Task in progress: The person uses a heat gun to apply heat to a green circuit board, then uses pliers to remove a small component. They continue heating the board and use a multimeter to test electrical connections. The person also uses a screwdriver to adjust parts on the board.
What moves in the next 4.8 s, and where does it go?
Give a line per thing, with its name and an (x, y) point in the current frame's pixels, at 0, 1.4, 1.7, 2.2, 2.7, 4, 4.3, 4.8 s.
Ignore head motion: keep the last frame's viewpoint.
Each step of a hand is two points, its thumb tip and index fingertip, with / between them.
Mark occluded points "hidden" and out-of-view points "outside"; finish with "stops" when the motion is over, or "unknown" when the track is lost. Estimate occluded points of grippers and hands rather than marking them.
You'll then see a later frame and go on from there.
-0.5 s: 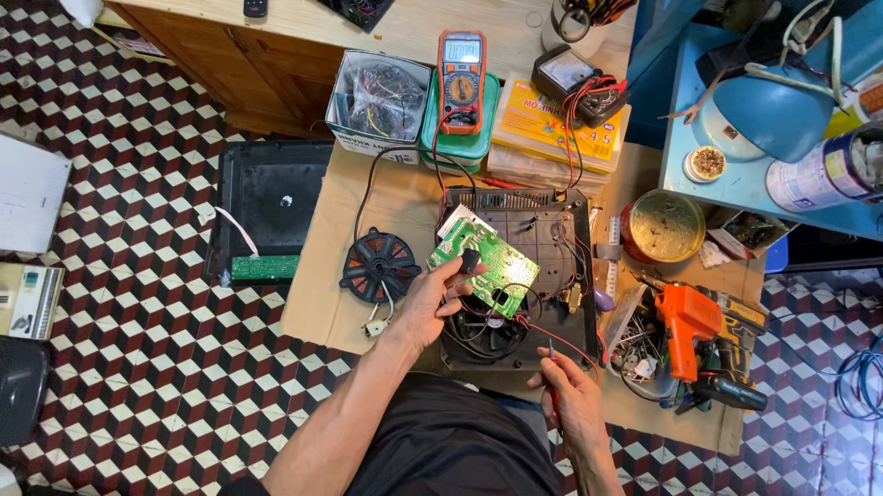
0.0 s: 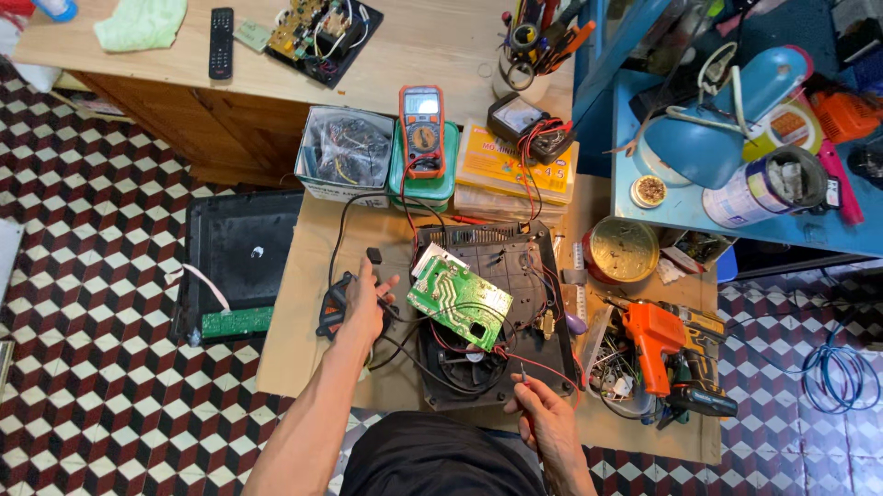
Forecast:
orange digital multimeter: (421, 132) (422, 134) (414, 134) (320, 133) (330, 150) stops
red test probe: (527, 395) (531, 295) (525, 292) (522, 316) (511, 314) (507, 316) (535, 322) (518, 353)
left hand: (363, 257)/(374, 271) (448, 183)/(399, 156) (441, 175)/(384, 133) (356, 169)/(286, 142) (417, 232)/(417, 212) (410, 279)/(396, 273) (404, 302)/(396, 291) (414, 199)/(415, 210)
right hand: (523, 386)/(514, 378) (535, 318)/(549, 292) (537, 327)/(551, 301) (532, 351)/(539, 330) (528, 360)/(533, 342) (508, 355)/(512, 343) (541, 365)/(537, 354) (519, 393)/(526, 370)

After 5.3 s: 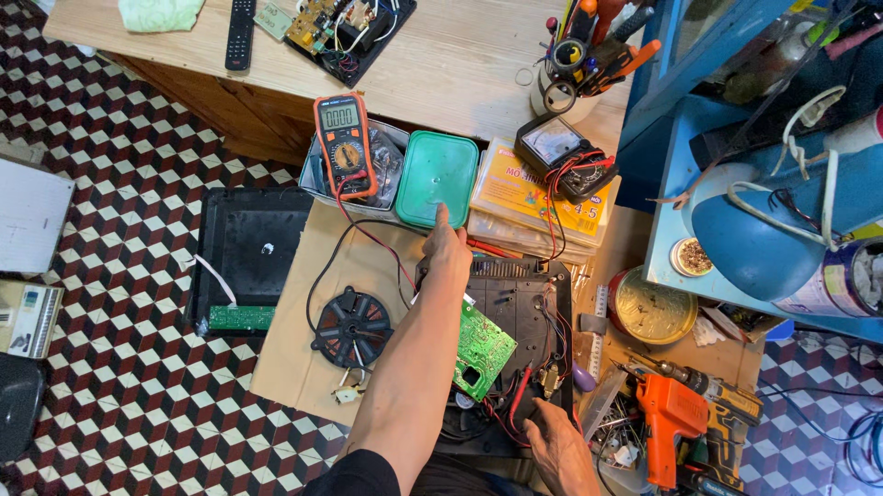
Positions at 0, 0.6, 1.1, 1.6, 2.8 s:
plastic box with green lid: (437, 179) (440, 190) (456, 263) (575, 354) (567, 339)
left hand: (437, 196)/(444, 223) (432, 204)/(430, 221) (406, 271)/(407, 275) (497, 322)/(485, 310) (470, 327)/(478, 293)
right hand: (527, 423)/(541, 399) (524, 437)/(537, 412) outside unknown

